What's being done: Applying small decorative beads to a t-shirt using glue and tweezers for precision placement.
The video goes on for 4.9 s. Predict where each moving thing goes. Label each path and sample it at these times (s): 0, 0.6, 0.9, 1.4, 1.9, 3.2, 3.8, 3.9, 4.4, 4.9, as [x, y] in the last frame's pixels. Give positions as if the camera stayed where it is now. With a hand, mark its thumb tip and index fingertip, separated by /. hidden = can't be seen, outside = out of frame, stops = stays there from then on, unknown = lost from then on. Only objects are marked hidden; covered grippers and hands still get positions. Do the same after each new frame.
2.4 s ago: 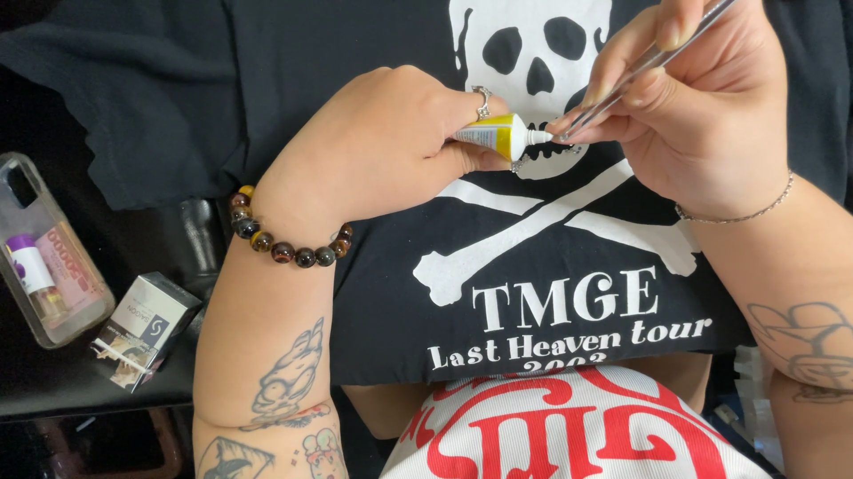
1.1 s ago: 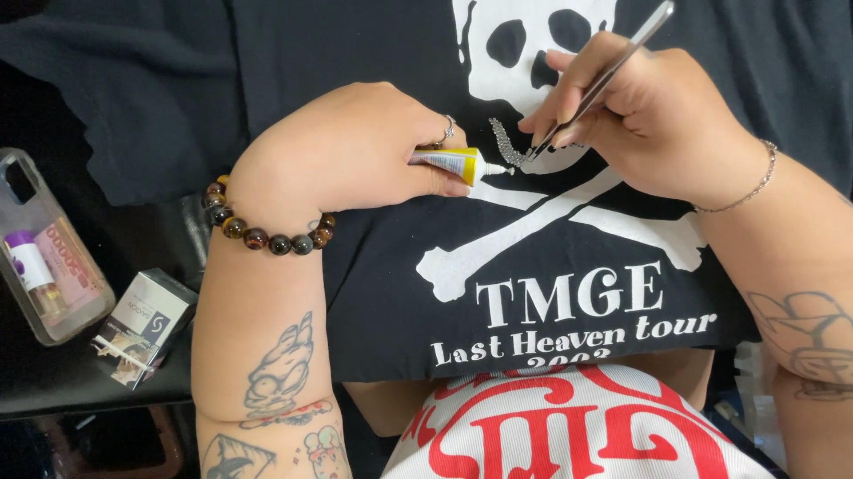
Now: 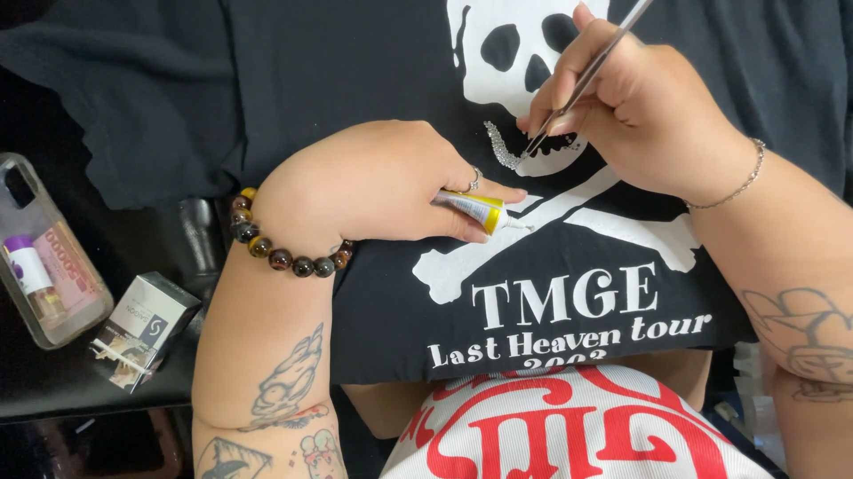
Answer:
metal tweezers: [589, 75] [584, 84] [582, 94] [586, 86] [579, 99] [582, 96] [584, 96] [583, 98] [576, 106] [590, 90]
left hand: [483, 234]/[480, 229] [484, 230]/[444, 227] [484, 231]/[439, 229] [484, 231]/[444, 225] [485, 231]/[445, 225] [485, 230]/[457, 221] [485, 231]/[452, 224] [484, 230]/[451, 223] [485, 231]/[454, 223] [485, 231]/[448, 225]
right hand: [578, 103]/[568, 98] [569, 112]/[567, 122] [557, 114]/[560, 144] [581, 113]/[568, 115] [564, 119]/[556, 128] [562, 119]/[557, 130] [556, 124]/[553, 141] [568, 120]/[559, 132] [560, 119]/[555, 133] [573, 113]/[566, 136]

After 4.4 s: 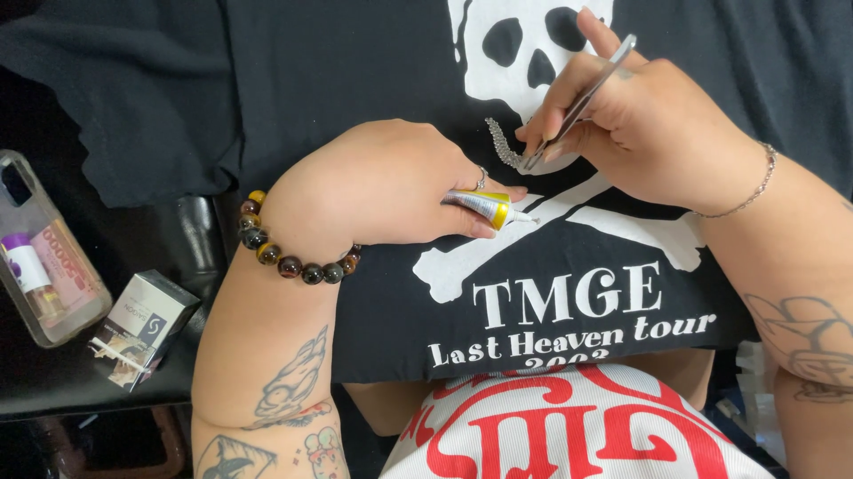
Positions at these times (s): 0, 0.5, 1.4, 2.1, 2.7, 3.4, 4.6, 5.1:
yellow and white glue tube: [488, 206] [487, 206] [489, 206] [489, 207] [489, 205] [487, 206] [489, 206] [506, 174]
metal tweezers: [581, 101] [595, 85] [596, 88] [590, 91] [640, 51] [643, 67] [639, 68] [681, 44]
left hand: [487, 229]/[456, 221] [487, 229]/[449, 222] [489, 228]/[460, 219] [488, 228]/[448, 222] [489, 228]/[430, 220] [490, 229]/[439, 224] [488, 228]/[441, 225] [513, 198]/[496, 189]
right hand: [565, 114]/[559, 129] [578, 108]/[571, 132] [581, 109]/[562, 128] [571, 115]/[549, 133] [627, 61]/[638, 56] [620, 92]/[630, 83] [629, 94]/[627, 86] [674, 39]/[668, 45]

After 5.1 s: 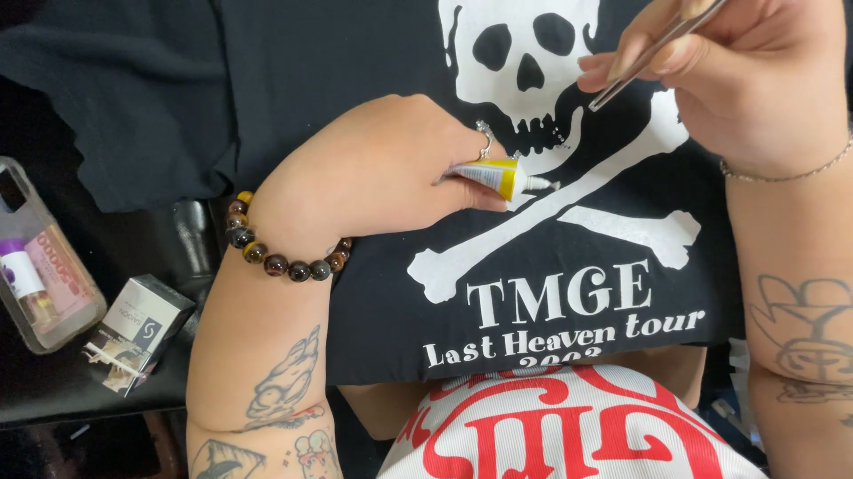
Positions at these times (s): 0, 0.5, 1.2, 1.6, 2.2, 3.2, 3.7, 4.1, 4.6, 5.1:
yellow and white glue tube: [494, 177] [504, 130] [501, 127] [501, 128] [497, 129] [489, 131] [488, 130] [488, 129] [481, 156] [483, 207]
metal tweezers: [658, 51] [661, 62] [669, 61] [667, 62] [664, 65] [682, 71] [683, 71] [684, 70] [654, 60] [595, 98]
left hand: [501, 200]/[485, 192] [495, 145]/[506, 125] [494, 142]/[482, 134] [493, 143]/[490, 143] [496, 147]/[466, 147] [492, 149]/[444, 161] [493, 151]/[440, 159] [490, 149]/[445, 158] [478, 171]/[475, 162] [482, 227]/[472, 228]
right hand: [652, 45]/[646, 51] [643, 55]/[686, 31] [641, 66]/[694, 43] [641, 61]/[689, 42] [632, 69]/[675, 57] [627, 70]/[681, 61] [627, 78]/[676, 62] [619, 70]/[679, 61] [600, 76]/[644, 94] [555, 120]/[558, 134]

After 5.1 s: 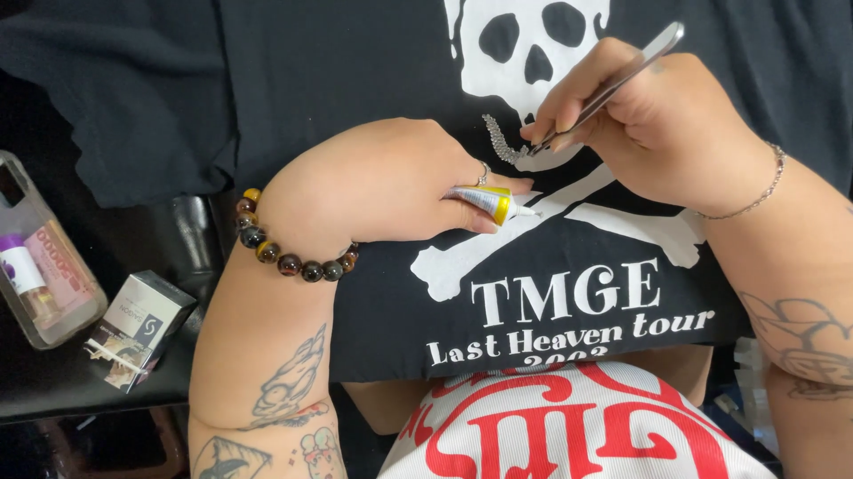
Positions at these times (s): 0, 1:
metal tweezers: [606, 89] [577, 111]
left hand: [488, 223]/[478, 224] [489, 229]/[439, 226]
right hand: [564, 113]/[567, 126] [559, 129]/[550, 147]

